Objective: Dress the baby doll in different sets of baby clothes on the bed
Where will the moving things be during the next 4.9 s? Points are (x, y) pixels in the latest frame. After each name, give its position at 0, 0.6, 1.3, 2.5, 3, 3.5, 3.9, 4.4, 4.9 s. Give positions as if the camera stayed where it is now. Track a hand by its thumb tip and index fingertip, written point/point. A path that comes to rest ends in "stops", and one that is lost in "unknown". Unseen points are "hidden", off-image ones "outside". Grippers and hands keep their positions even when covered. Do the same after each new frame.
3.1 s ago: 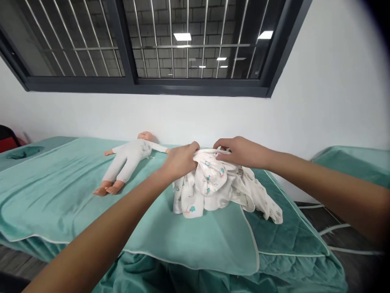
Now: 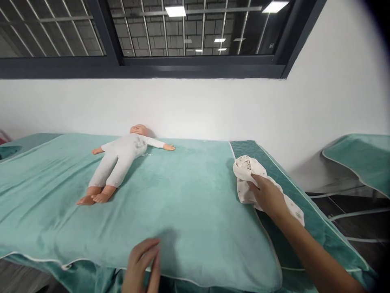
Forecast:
cream long-sleeved baby shirt: (268, 198) (211, 209) hidden (204, 194) (205, 194) (205, 194) (204, 193) (203, 191) (199, 162)
cream baby pants: (247, 168) (197, 170) (217, 160) (273, 179) (274, 184) (275, 190) (277, 196) (280, 199) (280, 199)
left hand: (157, 259)/(159, 247) (188, 175)/(193, 169) unknown
right hand: (250, 182)/(248, 176) (196, 182)/(200, 165) (217, 165)/(221, 152) (275, 183)/(283, 165) (269, 181)/(281, 164) unknown

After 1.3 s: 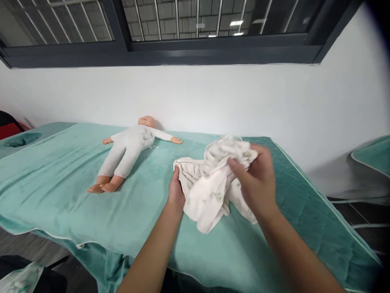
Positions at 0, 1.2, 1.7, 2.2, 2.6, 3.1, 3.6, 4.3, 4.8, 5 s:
cream long-sleeved baby shirt: hidden (212, 191) (212, 191) (212, 191) (211, 190) (211, 190) (209, 157) (208, 184) (205, 191) (204, 186)
cream baby pants: (230, 156) (291, 180) (290, 186) (292, 193) (294, 199) (300, 202) stops
right hand: (230, 162)/(235, 148) (293, 185)/(304, 166) (285, 182)/(301, 164) unknown

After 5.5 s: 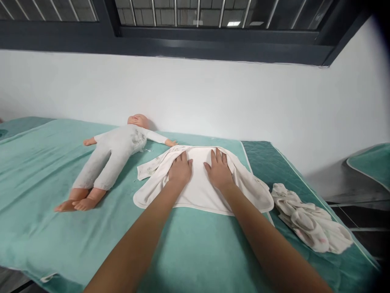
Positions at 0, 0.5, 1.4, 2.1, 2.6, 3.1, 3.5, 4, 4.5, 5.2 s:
left hand: (190, 159)/(184, 150) (191, 159)/(185, 149) (191, 160)/(186, 155) (219, 185)/(221, 175) (221, 182)/(223, 181) (221, 181)/(224, 178) (217, 176)/(220, 175) (235, 163)/(238, 159) (260, 203)/(253, 199) (262, 212)/(260, 204)
right hand: (206, 163)/(212, 150) (206, 163)/(213, 150) (220, 164)/(216, 159) (253, 158)/(256, 164) (237, 182)/(230, 179) (255, 165)/(261, 161) (257, 161)/(257, 155) (243, 159)/(241, 161) (239, 169)/(240, 164) (242, 165)/(244, 168)

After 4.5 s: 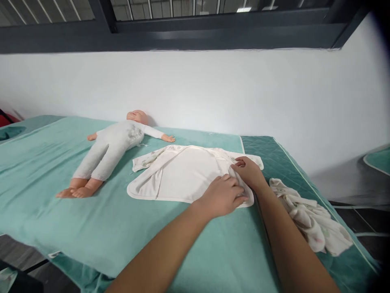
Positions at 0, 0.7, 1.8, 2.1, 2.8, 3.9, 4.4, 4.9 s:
left hand: (247, 199)/(242, 195) (249, 208)/(249, 200) (200, 177)/(205, 172) (148, 161)/(150, 158) (136, 159)/(141, 154) (129, 160)/(133, 149) (140, 160)/(145, 157) (150, 168)/(148, 171)
right hand: (233, 164)/(235, 160) (236, 160)/(238, 164) (217, 169)/(218, 156) (216, 170)/(217, 158) (169, 159)/(166, 153) (172, 155)/(168, 154) (170, 156)/(165, 150) (173, 160)/(163, 152)

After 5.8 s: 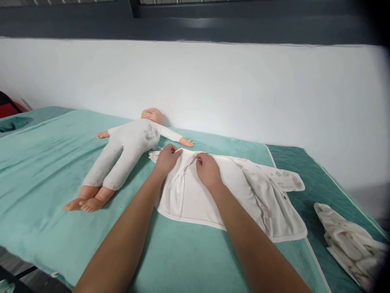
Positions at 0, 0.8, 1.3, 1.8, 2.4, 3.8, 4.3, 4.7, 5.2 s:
baby doll with white cloth body: (132, 138) (132, 138) (132, 138) (132, 138) (154, 146) (228, 182) (233, 186) (233, 185) (233, 182)
left hand: (183, 150)/(179, 154) (181, 161)/(184, 160) (149, 193)/(152, 192) (104, 147)/(106, 147) (130, 144)/(147, 151) (187, 168)/(187, 163) (175, 161)/(176, 160) (173, 157)/(173, 158) (180, 158)/(178, 158)
right hand: (201, 161)/(195, 159) (196, 166)/(193, 156) (221, 170)/(223, 165) (159, 127)/(165, 125) (160, 118)/(175, 117) (186, 157)/(189, 152) (185, 159)/(194, 159) (188, 163)/(197, 161) (200, 147)/(202, 143)

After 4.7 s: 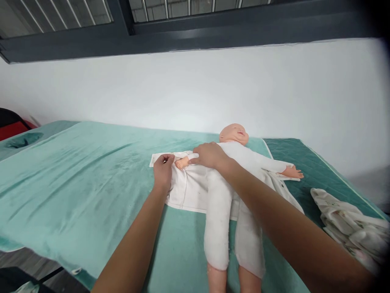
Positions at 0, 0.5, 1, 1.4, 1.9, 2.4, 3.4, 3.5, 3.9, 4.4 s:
baby doll with white cloth body: (232, 177) (231, 174) (230, 171) (228, 166) (214, 168) stops
cream long-sleeved baby shirt: (219, 185) (221, 184) (225, 186) (233, 187) (242, 187) (243, 188) (242, 187) (242, 187) (241, 188) (247, 187)
left hand: (174, 156)/(174, 157) (180, 156)/(179, 156) (187, 157)/(184, 160) (202, 143)/(199, 147) (220, 142)/(217, 147) (203, 185)/(195, 168) (227, 146)/(225, 148) (232, 150)/(228, 148) (235, 150)/(231, 146) (260, 159)/(258, 154)
right hand: (188, 160)/(196, 158) (198, 145)/(199, 141) (260, 151)/(257, 154) (251, 150)/(249, 146) (235, 158)/(230, 150) (236, 159)/(231, 150) (236, 159)/(231, 149) (236, 159)/(231, 149) (237, 159)/(232, 149) (279, 154)/(274, 156)

